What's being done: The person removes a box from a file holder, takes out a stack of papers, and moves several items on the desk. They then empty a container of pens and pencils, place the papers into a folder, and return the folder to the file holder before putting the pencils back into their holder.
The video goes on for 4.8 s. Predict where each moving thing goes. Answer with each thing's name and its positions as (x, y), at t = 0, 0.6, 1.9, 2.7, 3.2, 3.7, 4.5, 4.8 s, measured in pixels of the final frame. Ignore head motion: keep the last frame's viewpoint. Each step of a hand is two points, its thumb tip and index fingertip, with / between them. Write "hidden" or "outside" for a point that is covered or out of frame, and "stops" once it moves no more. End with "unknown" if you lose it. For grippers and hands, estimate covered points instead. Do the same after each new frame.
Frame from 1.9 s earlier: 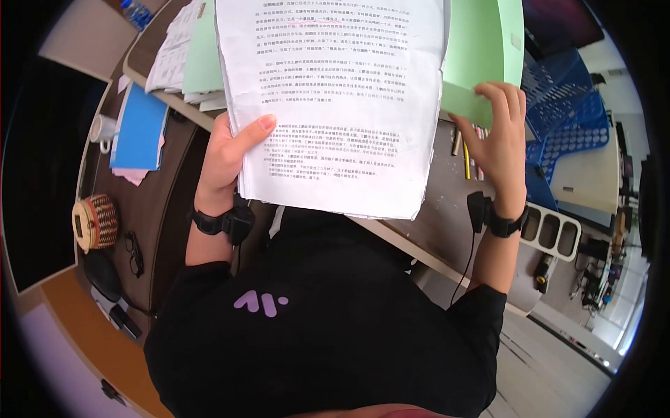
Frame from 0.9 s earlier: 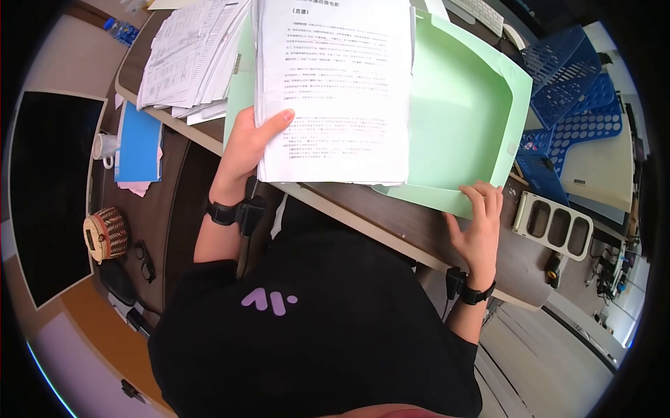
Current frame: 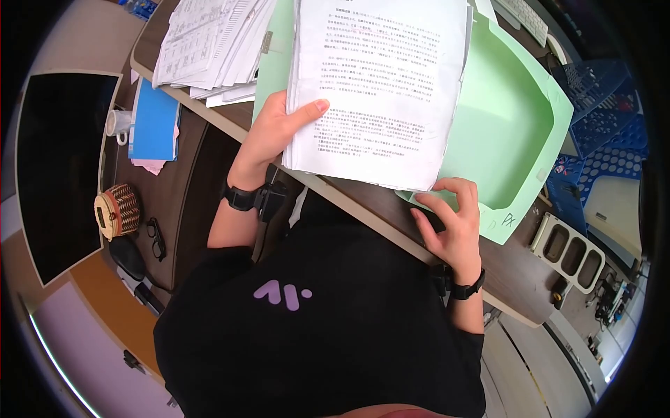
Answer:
stack of printed text pages: (375, 75) (375, 77) (382, 78) (386, 83) (384, 84) (383, 86) (374, 87) (369, 85)
right hand: (422, 211)/(426, 197) (430, 210)/(439, 203) (434, 211)/(443, 202) (463, 126)/(475, 98) (467, 54)/(485, 29) (461, 54)/(483, 27) (463, 55)/(483, 29) (458, 53)/(477, 26)

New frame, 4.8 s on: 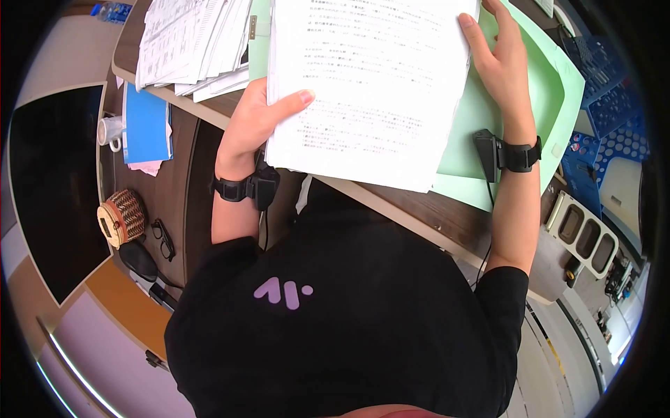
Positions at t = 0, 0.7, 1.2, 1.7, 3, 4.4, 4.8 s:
stack of printed text pages: (366, 61) (381, 60) (395, 60) (392, 70) (420, 73) (411, 66) (424, 77)
light green box folder: (476, 104) (476, 104) (476, 104) (476, 104) (476, 104) (492, 117) (508, 123)
left hand: (309, 95)/(320, 80) (325, 85)/(327, 77) (337, 86)/(339, 80) (330, 87)/(335, 83) (361, 91)/(359, 83) (347, 83)/(346, 77) (366, 95)/(365, 88)
right hand: (466, 22)/outside (475, 22)/outside (487, 27)/outside (479, 36)/(483, 12) (444, 190)/(457, 184) (431, 192)/(444, 179) (434, 192)/(452, 184)

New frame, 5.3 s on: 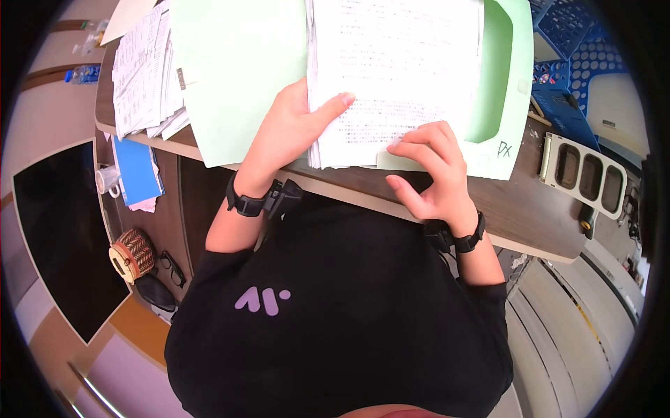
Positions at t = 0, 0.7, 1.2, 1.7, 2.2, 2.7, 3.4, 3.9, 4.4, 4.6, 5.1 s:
stack of printed text pages: (393, 65) (406, 70) (451, 82) (457, 85) (464, 86) (466, 90) (467, 87) (469, 88) (474, 92) (475, 94) (486, 102)
light green box folder: (288, 68) (303, 82) (353, 69) (364, 76) (367, 70) (363, 54) (365, 52) (366, 54) (370, 73) stops
left hand: (352, 99)/(348, 86) (325, 72)/(323, 30) (385, 77)/(390, 34) (378, 85)/(369, 42) (408, 84)/(392, 44) (419, 84)/(414, 76) (432, 85)/(419, 61) (413, 99)/(399, 75) (394, 122)/(387, 126) (389, 136)/(379, 147) (413, 133)/(384, 136)
right hand: (395, 174)/(399, 151) (514, 92)/(528, 74) (514, 96)/(528, 76) stops

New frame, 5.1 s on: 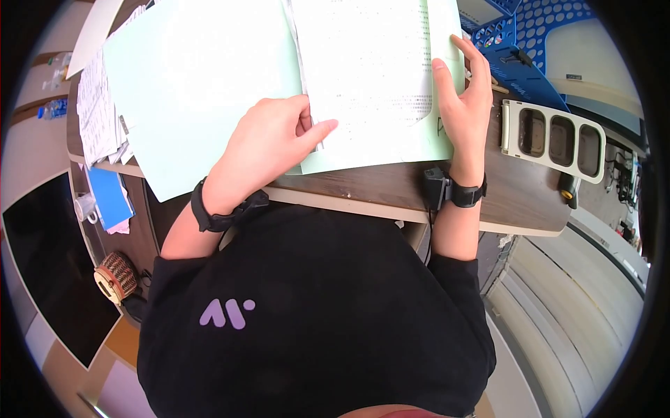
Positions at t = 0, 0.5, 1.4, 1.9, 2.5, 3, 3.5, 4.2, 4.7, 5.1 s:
stack of printed text pages: (374, 69) (376, 65) (376, 65) (376, 65) hidden hidden (400, 73) (398, 70) (369, 67) (375, 83)
light green box folder: (289, 75) (291, 78) (259, 68) (286, 63) (390, 65) (394, 67) (312, 87) (290, 91) (279, 88) (292, 95)
left hand: (325, 123)/(298, 131) (277, 109)/(274, 107) (107, 200)/(137, 139) (266, 150)/(229, 60) (323, 132)/(294, 39) (251, 68)/(311, 73) (211, 75)/(299, 78) (205, 102)/(282, 94) (215, 106)/(286, 97) (220, 109)/(284, 100)
right hand: (438, 62)/(456, 40) (439, 67)/(457, 45) (446, 63)/(463, 43) (494, 70)/(459, 46) (464, 57)/(463, 76) (453, 152)/(421, 89) (413, 252)/(351, 192) (339, 179)/(333, 161) outside outside

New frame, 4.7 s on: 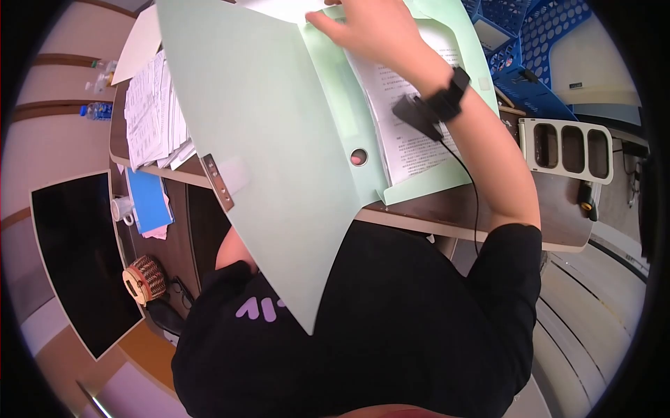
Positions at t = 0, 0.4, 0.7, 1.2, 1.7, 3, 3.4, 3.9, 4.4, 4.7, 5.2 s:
light green box folder: (337, 107) (345, 113) (344, 112) (440, 112) (429, 107) hidden hidden (590, 34) (569, 26) stops
left hand: (283, 117)/(337, 117) (286, 120)/(334, 120) (295, 114)/(338, 117) (378, 110)/(375, 111) (368, 119)/(369, 98) (297, 101)/(312, 102) (294, 104)/(309, 104) (291, 104)/(306, 104) (285, 113)/(299, 109) (169, 127)/(179, 116) (140, 117)/(126, 133)
right hand: (324, 14)/(345, 2) (334, 21)/(328, 4) (405, 102)/(402, 92) (544, 126)/(512, 118) (517, 130)/(509, 131) unknown

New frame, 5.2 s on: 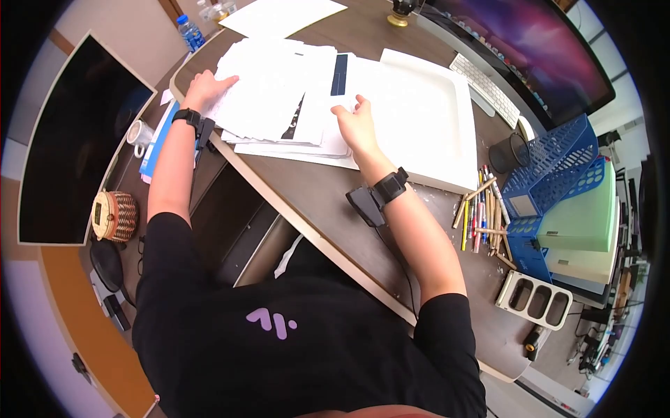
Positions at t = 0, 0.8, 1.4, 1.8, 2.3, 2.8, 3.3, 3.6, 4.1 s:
thick messy stack of forms: (277, 92) (293, 97) (327, 99) (422, 145) (430, 199) (430, 206) (417, 210) (418, 206) (438, 212)
left hand: (237, 78)/(208, 78) (266, 96)/(250, 88) (259, 102)/(267, 85) (387, 175)/(383, 138) (407, 215)/(411, 184) (407, 221)/(405, 168) (396, 215)/(397, 168) (399, 210)/(394, 150) (404, 212)/(392, 148)
right hand: (336, 109)/(359, 99) (314, 106)/(316, 108) (378, 142)/(392, 102) (447, 246)/(465, 221) (460, 273)/(490, 249) (464, 272)/(502, 249) (450, 274)/(475, 252) (443, 268)/(474, 243) (525, 286)/(566, 263)

